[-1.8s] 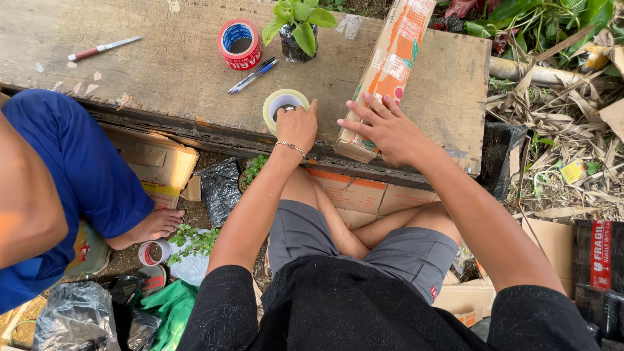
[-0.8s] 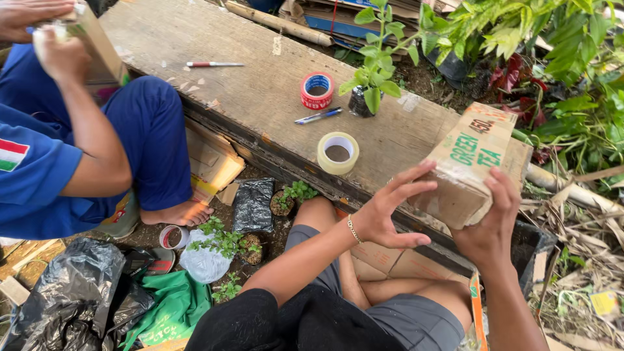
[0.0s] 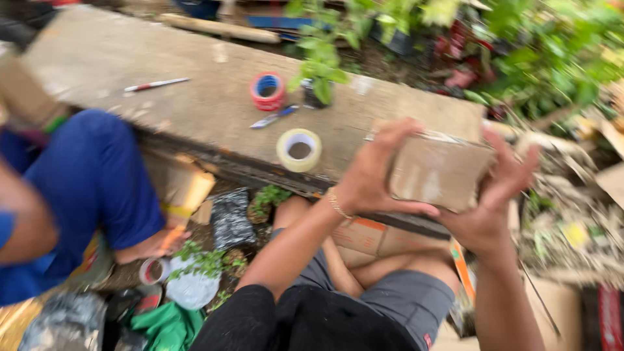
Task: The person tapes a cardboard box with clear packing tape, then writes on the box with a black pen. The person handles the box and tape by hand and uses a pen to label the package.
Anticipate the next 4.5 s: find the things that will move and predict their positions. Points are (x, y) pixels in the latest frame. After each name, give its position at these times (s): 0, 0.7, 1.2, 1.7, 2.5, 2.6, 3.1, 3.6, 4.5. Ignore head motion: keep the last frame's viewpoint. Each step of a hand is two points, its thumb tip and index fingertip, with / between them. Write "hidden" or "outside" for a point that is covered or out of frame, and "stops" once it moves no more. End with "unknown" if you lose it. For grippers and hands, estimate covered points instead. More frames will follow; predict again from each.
green tea cardboard box: (436, 171) (433, 168) (424, 169) (398, 190) (391, 173) (397, 172) (390, 174) (390, 174) (392, 178)
left hand: (430, 211)/(415, 128) (432, 213)/(388, 110) (424, 224)/(405, 141) (381, 281)/(377, 248) (331, 228)/(359, 229) (332, 226)/(371, 235) (332, 224)/(337, 220) (360, 232)/(349, 215) (331, 169)/(302, 143)
right hand: (421, 208)/(526, 152) (418, 195)/(489, 138) (465, 202)/(481, 167) (434, 209)/(381, 197) (386, 227)/(407, 212) (395, 225)/(393, 208) (370, 220)/(394, 208) (382, 227)/(387, 214) (390, 232)/(389, 222)

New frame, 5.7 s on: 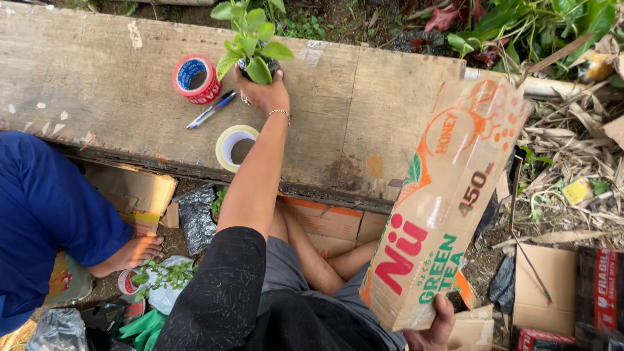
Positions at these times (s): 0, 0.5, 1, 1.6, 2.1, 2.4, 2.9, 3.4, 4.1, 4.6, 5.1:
green tea cardboard box: (444, 200) (511, 214) (502, 252) (357, 173) (281, 140) (246, 96) (249, 100) stops
clear packing tape roll: (238, 148) (238, 148) (238, 148) (231, 147) (179, 166) (146, 204) (282, 169) (357, 151) stops
leafy seedling in black wrap: (256, 59) (362, 65) (408, 93) (407, 98) stops
black pen with clear barrel: (211, 108) (211, 108) (211, 108) (211, 108) (211, 108) (211, 108) (211, 108) (211, 108) (211, 108) (193, 115) (163, 113)
blue ballpoint pen: (214, 111) (214, 111) (214, 111) (214, 111) (214, 111) (214, 111) (214, 111) (214, 111) (214, 111) (196, 117) (165, 116)
left hand: (280, 72)/(233, 64) (379, 85)/(336, 61) (409, 125)/(384, 82) (270, 165)/(253, 137) (210, 181)/(193, 173) (181, 214)/(160, 211) (303, 204)/(291, 185) (359, 175)/(365, 159) (230, 113)/(210, 93) (207, 124)/(200, 119) (183, 123)/(174, 117)
right hand: (441, 297)/(424, 271) (477, 317)/(467, 281) (458, 305)/(440, 273) (372, 260)/(380, 229) (312, 191)/(320, 175) (283, 135)/(288, 126) (348, 183)/(347, 174) (380, 268)/(377, 263) (371, 263)/(371, 259) (365, 262)/(369, 259) (364, 262)/(368, 258)

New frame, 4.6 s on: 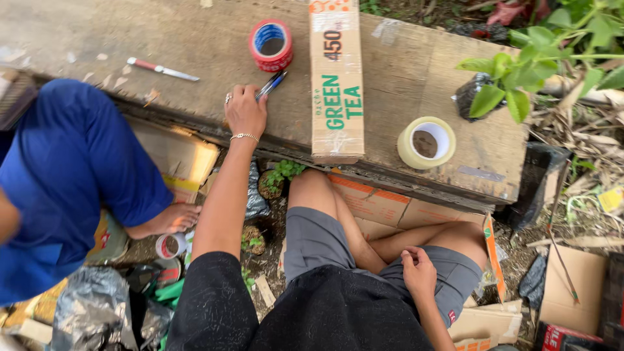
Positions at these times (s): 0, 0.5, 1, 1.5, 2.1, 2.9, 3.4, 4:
black pen with clear barrel: (270, 83) (241, 78) (231, 89) (231, 89) (231, 89) (231, 89) (220, 87) (397, 215)
blue ballpoint pen: (273, 86) (244, 82) (228, 94) stops
left hand: (264, 96)/(257, 90) (238, 92)/(230, 86) (281, 72)/(271, 49) (263, 61)/(269, 47) (250, 142)/(249, 133) (227, 114)/(223, 109) (216, 114)/(213, 112) (382, 232)/(384, 225)
right hand: (404, 250)/(407, 248) (404, 250)/(406, 247) (403, 248)/(406, 246) (405, 249)/(408, 247) (398, 245)/(400, 242) (399, 245)/(402, 242) (404, 244)/(403, 241) (391, 208)/(382, 195)

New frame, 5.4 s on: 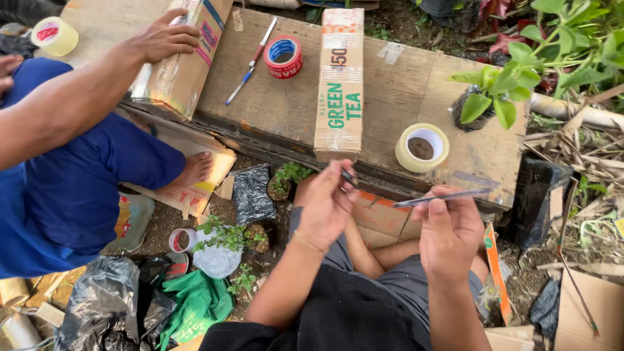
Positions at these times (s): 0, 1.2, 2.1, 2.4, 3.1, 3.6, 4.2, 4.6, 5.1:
green tea cardboard box: (339, 83) (339, 83) (339, 83) (327, 74) (384, 123) (395, 133) (384, 179) (409, 181) (396, 169)
black pen with clear barrel: (444, 197) (419, 215) (454, 266) (435, 268) (409, 202) (410, 238) (414, 218) (415, 212) (416, 203)
left hand: (330, 166)/(343, 165) (355, 181)/(361, 175) (365, 109)/(329, 77) (353, 115)/(315, 80) (342, 182)/(368, 156) (354, 186)/(350, 153) (331, 228)/(368, 216) (344, 219)/(372, 211) (363, 207)/(373, 205)
right hand: (433, 202)/(435, 193) (415, 218)/(427, 211) (467, 252)/(447, 248) (443, 255)/(436, 252) (384, 209)/(396, 182) (376, 230)/(403, 201) (421, 202)/(420, 177) (422, 194)/(426, 177) (378, 210)/(424, 177)

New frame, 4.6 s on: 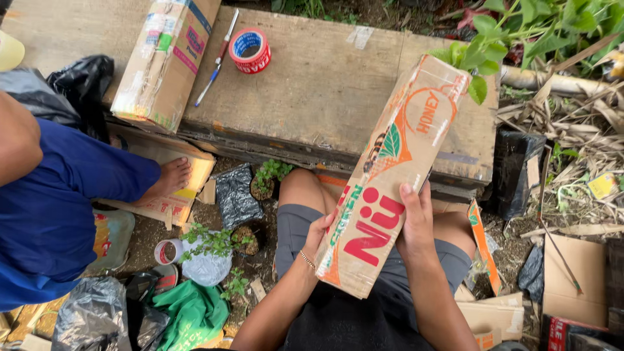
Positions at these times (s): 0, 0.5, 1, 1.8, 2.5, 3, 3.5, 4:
green tea cardboard box: (392, 175) (376, 165) (350, 201) (330, 195) (277, 225) (291, 208) (288, 201) (364, 172)
clear packing tape roll: (398, 128) (398, 128) (398, 128) (398, 128) (382, 123) (308, 107) (304, 116) (304, 116)
black pen with clear barrel: (399, 207) (399, 198) (410, 206) (441, 212) (393, 151) (319, 126) (425, 182) (468, 286)
left hand: (332, 220)/(359, 208) (350, 206)/(360, 203) (317, 210)/(356, 215) (304, 213)/(338, 216) (271, 264)/(296, 241) (289, 261)/(306, 237) (281, 250)/(306, 222) (349, 228)/(358, 201)
right hand: (406, 188)/(408, 170) (363, 208)/(406, 171) (416, 205)/(397, 188) (424, 196)/(418, 189) (391, 158)/(386, 151) (323, 141)/(316, 130) (417, 173)/(405, 164) (462, 271)/(458, 252)

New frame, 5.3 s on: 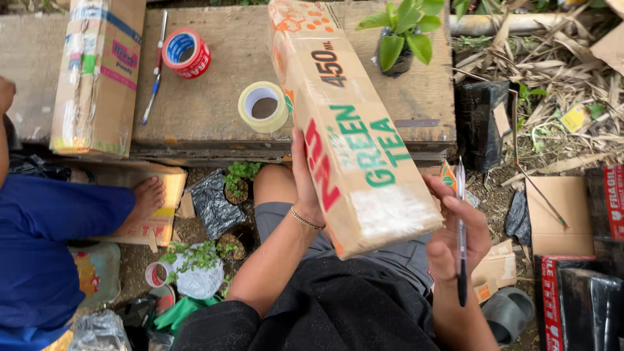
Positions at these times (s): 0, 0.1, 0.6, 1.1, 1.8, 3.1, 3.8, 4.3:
green tea cardboard box: (351, 132) (356, 133) (361, 135) (377, 127) (359, 129) (401, 148) (385, 178) (369, 151)
black pen with clear barrel: (460, 232) (452, 228) (459, 222) (423, 244) (396, 234) (460, 181) (435, 187) (416, 192)
left hand: (296, 131)/(354, 122) (293, 123)/(354, 111) (300, 122)/(362, 113) (308, 156)/(366, 138) (309, 144)/(363, 137) (352, 207)/(347, 177) (367, 197)/(338, 161) (315, 169)/(328, 156)
right hand: (437, 247)/(448, 200) (424, 237)/(447, 196) (442, 209)/(449, 184) (387, 224)/(406, 218) (365, 218)/(375, 201) (427, 172)/(402, 160) (399, 204)/(377, 193) (402, 161)/(399, 144)

